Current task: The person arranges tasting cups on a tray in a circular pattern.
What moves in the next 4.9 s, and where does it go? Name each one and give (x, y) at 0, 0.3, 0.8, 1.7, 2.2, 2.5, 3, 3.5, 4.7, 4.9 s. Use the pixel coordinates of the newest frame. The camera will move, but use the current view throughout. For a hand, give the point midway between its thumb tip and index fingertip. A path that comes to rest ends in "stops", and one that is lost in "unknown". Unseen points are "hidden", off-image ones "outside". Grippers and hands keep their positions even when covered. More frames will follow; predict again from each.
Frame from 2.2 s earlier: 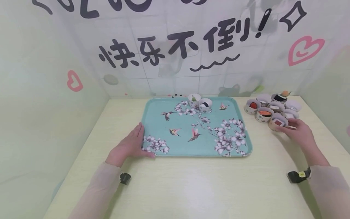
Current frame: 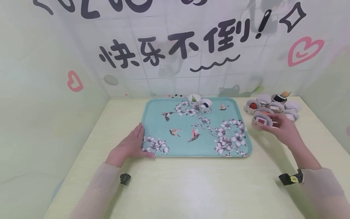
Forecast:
paper cup with red-centered square sushi: (261, 122) (255, 121) (244, 118) (223, 114) (215, 116) stops
right hand: (257, 121) (251, 119) (239, 116) (220, 113) (211, 114) (210, 113) (210, 113) (212, 110) (236, 107) (242, 108)

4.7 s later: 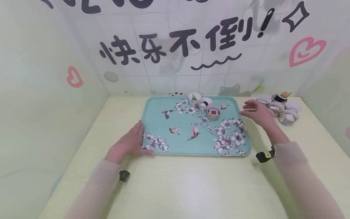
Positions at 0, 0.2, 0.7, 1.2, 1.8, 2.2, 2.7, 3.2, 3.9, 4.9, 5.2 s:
paper cup with orange salmon sushi: (264, 115) (264, 115) (264, 115) (264, 115) (264, 115) (264, 115) (264, 115) (263, 116) (261, 116) (240, 117) (233, 117)
right hand: (237, 107) (242, 107) (254, 110) (262, 114) (266, 116) (263, 114) (261, 114) (260, 114) (257, 114) (236, 115) (229, 116)

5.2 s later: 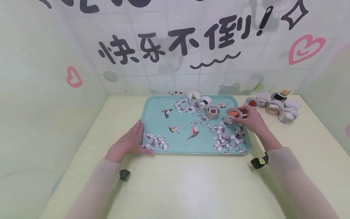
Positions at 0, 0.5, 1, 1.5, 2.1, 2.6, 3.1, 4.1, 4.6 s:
paper cup with orange salmon sushi: (233, 116) (226, 118) (222, 120) (219, 121) (216, 122) stops
right hand: (229, 114) (222, 117) (219, 118) (215, 120) (213, 121) (212, 120) (220, 118) (246, 117) (262, 116)

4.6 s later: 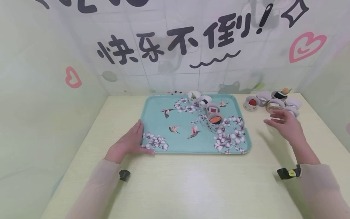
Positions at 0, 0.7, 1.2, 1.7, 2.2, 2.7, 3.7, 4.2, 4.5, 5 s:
paper cup with white sushi: (292, 111) (292, 111) (292, 111) (289, 115) (289, 115) (289, 116) (280, 118) (272, 119) (268, 121) (256, 125)
right hand: (262, 115) (285, 107) (289, 109) (288, 111) (287, 112) (287, 112) (277, 115) (268, 117) (262, 117) (250, 122)

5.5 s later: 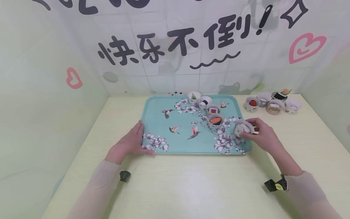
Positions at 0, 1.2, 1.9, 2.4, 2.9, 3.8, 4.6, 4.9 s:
paper cup with white sushi: (243, 129) (212, 138) (209, 138) (209, 136) (210, 133) stops
right hand: (237, 127) (206, 136) (203, 135) (206, 135) (210, 134) (217, 130) (230, 124) (236, 120)

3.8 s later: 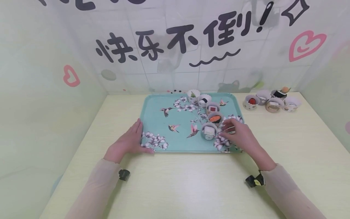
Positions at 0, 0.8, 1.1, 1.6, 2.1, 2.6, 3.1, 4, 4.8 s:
right hand: (217, 129) (230, 123) (236, 118) (243, 113) (248, 108) (250, 104) (248, 103) (246, 102) (246, 101)

